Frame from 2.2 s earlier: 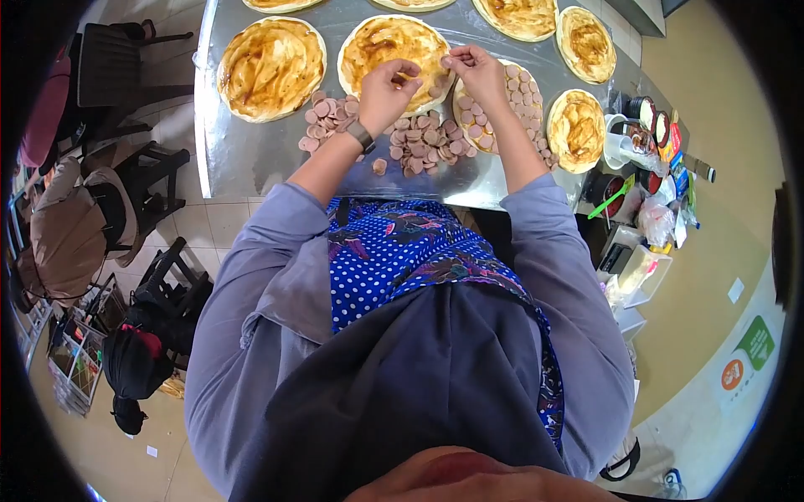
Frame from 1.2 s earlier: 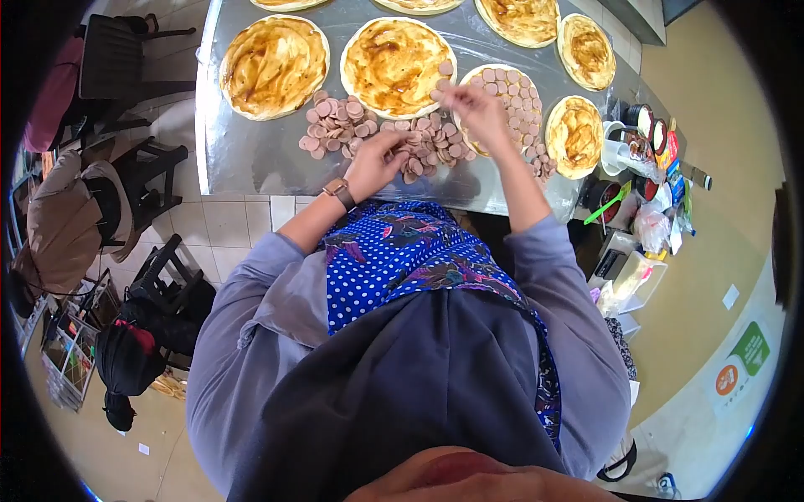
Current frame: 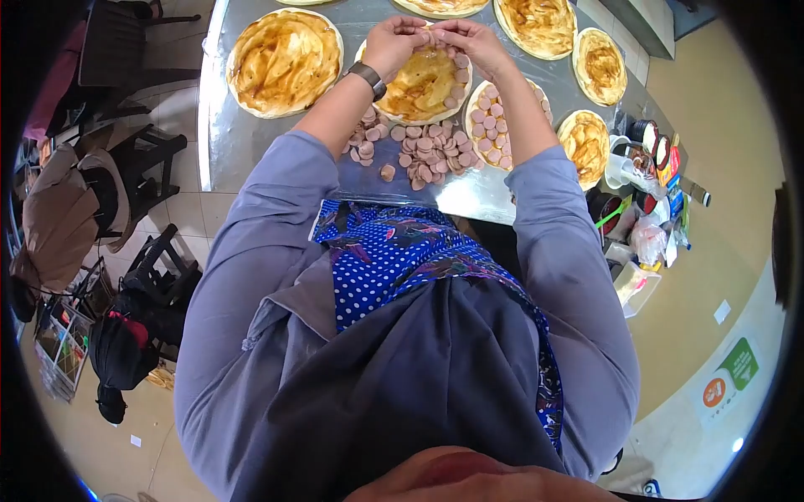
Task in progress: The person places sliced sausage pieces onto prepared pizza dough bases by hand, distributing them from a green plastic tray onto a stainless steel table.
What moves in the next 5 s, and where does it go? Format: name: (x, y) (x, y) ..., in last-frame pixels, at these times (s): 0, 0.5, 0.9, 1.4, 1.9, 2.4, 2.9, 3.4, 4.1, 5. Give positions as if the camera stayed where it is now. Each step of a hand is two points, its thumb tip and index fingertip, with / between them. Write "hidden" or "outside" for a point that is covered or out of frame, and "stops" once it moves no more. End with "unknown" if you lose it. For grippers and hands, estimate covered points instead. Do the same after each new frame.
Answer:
pink sausage slice: hidden hidden hidden (449, 74) (416, 27) (403, 27) stops
pink sausage slice: hidden hidden hidden hidden hidden hidden (461, 145) (392, 32) (378, 40) (378, 40)
pink sausage slice: hidden hidden hidden hidden hidden hidden hidden hidden (352, 81) (367, 54)
left hand: (429, 32)/(425, 22) (427, 27)/(420, 19) (434, 28)/(432, 24) (422, 158)/(429, 149) (423, 155)/(429, 147) (393, 81)/(398, 70) (359, 40)/(364, 31) (353, 110)/(355, 100) (357, 85)/(350, 84) (357, 117)/(354, 99)
right hand: (437, 32)/(429, 26) (442, 39)/(447, 32) (464, 136)/(463, 127) (446, 76)/(449, 69) (412, 26)/(419, 20) (442, 145)/(451, 138) (464, 142)/(463, 137) (388, 31)/(391, 22) (359, 74)/(360, 65) (373, 70)/(375, 64)

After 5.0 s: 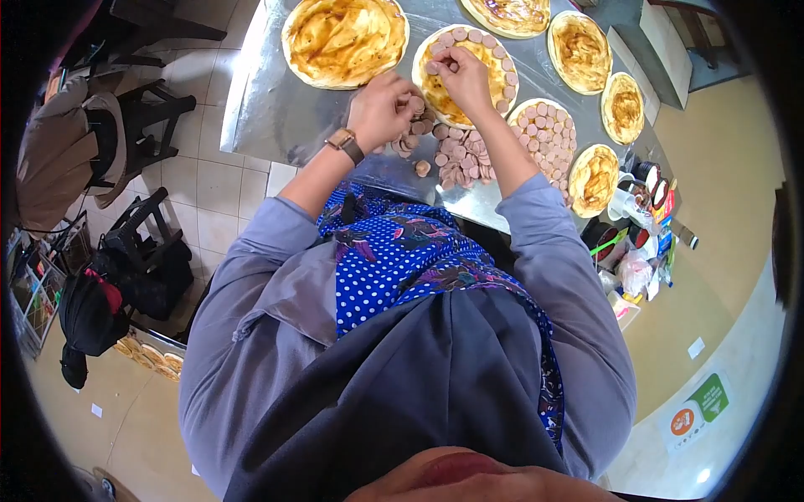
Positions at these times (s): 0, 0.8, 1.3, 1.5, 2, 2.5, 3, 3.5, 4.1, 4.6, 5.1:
pink sausage slice: hidden (408, 111) (426, 81) stops
left hand: (413, 107)/(415, 89) (401, 120)/(398, 112) (401, 122)/(401, 112) (395, 125)/(395, 116) (421, 145)/(430, 126) (412, 101)/(428, 80) (414, 115)/(434, 96) (411, 135)/(419, 117) (422, 152)/(430, 138) (432, 133)/(444, 111) (434, 155)/(441, 139)
right hand: (434, 66)/(437, 61) (410, 116)/(412, 109) (428, 95)/(434, 88) (419, 123)/(412, 113) (433, 99)/(436, 92) (434, 94)/(440, 90) (449, 105)/(451, 99) (457, 108)/(451, 101) (461, 127)/(463, 120) (471, 120)/(476, 117) (457, 139)/(459, 130)

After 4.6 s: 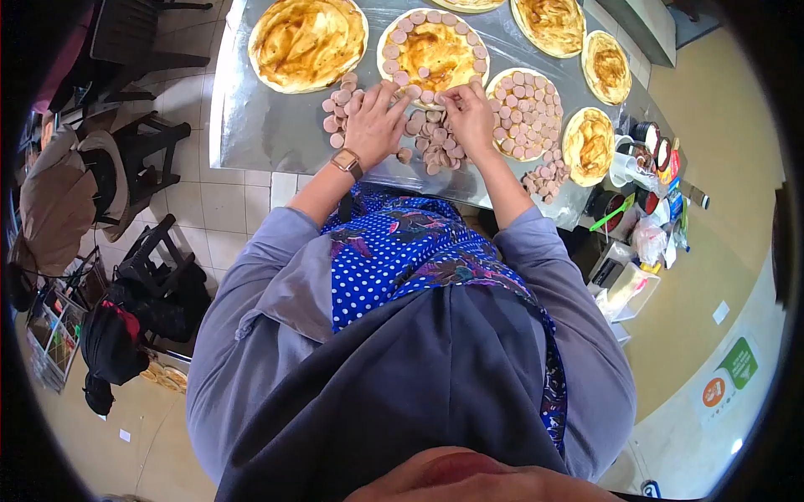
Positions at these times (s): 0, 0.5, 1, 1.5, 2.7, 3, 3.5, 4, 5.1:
left hand: (405, 118)/(412, 94) (412, 140)/(416, 123) (416, 137)/(418, 123) (412, 141)/(421, 131) (392, 39)/(390, 26) (392, 79)/(392, 71) (417, 138)/(423, 125) (436, 141)/(449, 131) (409, 91)/(409, 86)
right hand: (443, 99)/(448, 96) (432, 121)/(433, 111) (459, 96)/(461, 93) (473, 94)/(478, 93) (451, 32)/(456, 29) (463, 63)/(470, 65) (471, 130)/(478, 128) (484, 143)/(483, 131) (468, 54)/(473, 48)

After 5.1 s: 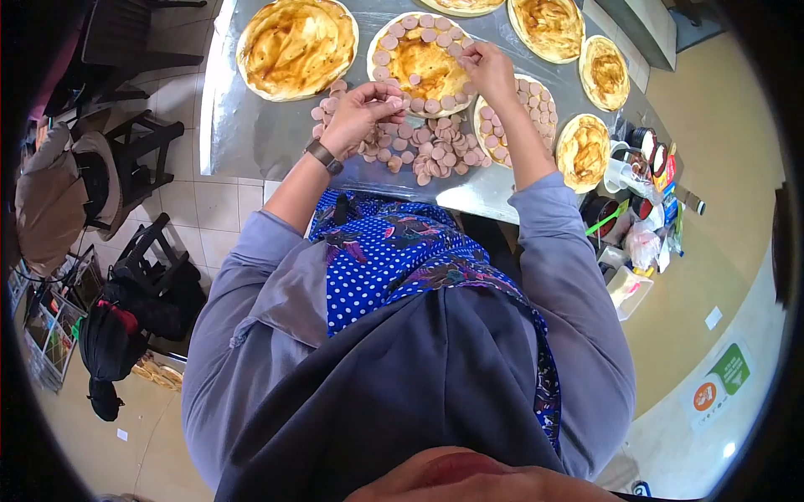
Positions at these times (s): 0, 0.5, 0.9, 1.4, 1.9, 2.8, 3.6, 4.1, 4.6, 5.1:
left hand: (399, 101)/(399, 95) (396, 104)/(398, 96) (394, 110)/(395, 102) (394, 115)/(395, 107) (402, 103)/(401, 94) (366, 81)/(361, 68) (342, 118)/(350, 100) (356, 109)/(354, 99) (367, 85)/(367, 79) (371, 86)/(370, 69)
right hand: (461, 60)/(467, 54) (466, 59)/(469, 52) (457, 63)/(463, 62) (461, 63)/(465, 61) (413, 103)/(415, 95) (411, 42)/(417, 38) (377, 105)/(373, 100) (405, 47)/(406, 40) (387, 68)/(381, 56) (394, 59)/(397, 50)

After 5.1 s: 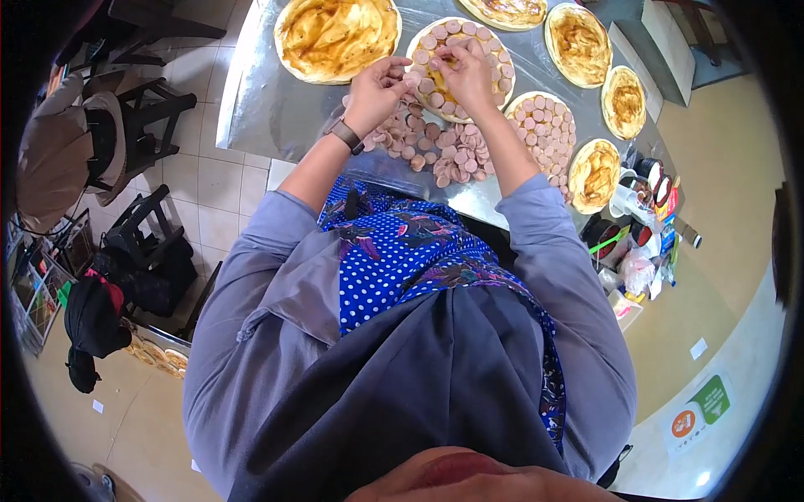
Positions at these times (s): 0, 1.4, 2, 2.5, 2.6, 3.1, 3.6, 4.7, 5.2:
left hand: (409, 82)/(409, 66) (380, 93)/(385, 85) (387, 103)/(389, 94) (411, 101)/(413, 87) (425, 103)/(428, 87) (383, 91)/(384, 75) (392, 117)/(390, 112) (384, 97)/(387, 80) (428, 91)/(427, 72)
right hand: (434, 59)/(438, 52) (403, 102)/(396, 92) (453, 89)/(454, 82) (460, 95)/(464, 90) (444, 107)/(447, 99) (481, 95)/(485, 93) (432, 132)/(432, 129) (457, 57)/(467, 55) (461, 74)/(461, 69)

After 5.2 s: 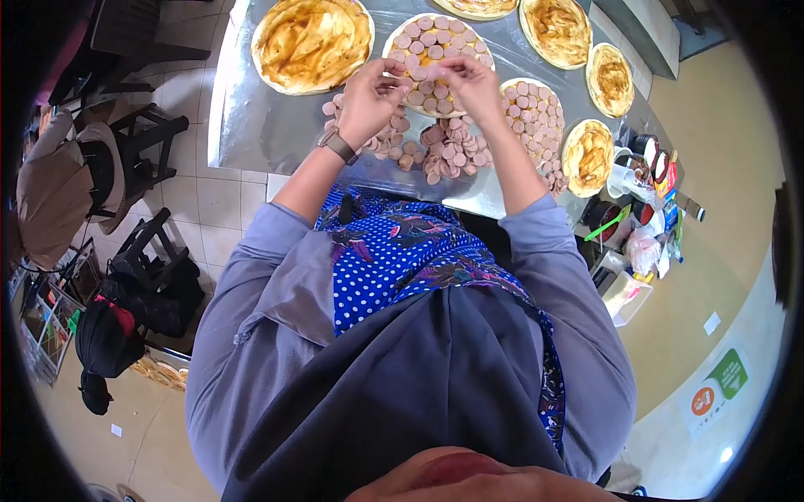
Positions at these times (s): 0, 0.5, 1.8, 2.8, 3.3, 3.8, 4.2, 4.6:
left hand: (406, 90)/(402, 71) (354, 109)/(355, 103) (398, 101)/(393, 89) (354, 110)/(361, 97) (353, 100)/(359, 90) (366, 110)/(367, 103) (388, 107)/(391, 98) (385, 107)/(388, 95)
right hand: (437, 69)/(438, 64) (428, 100)/(426, 96) (409, 92)/(408, 83) (398, 108)/(389, 102) (388, 104)/(380, 101) (443, 63)/(444, 59) (417, 90)/(415, 85) (436, 64)/(437, 59)

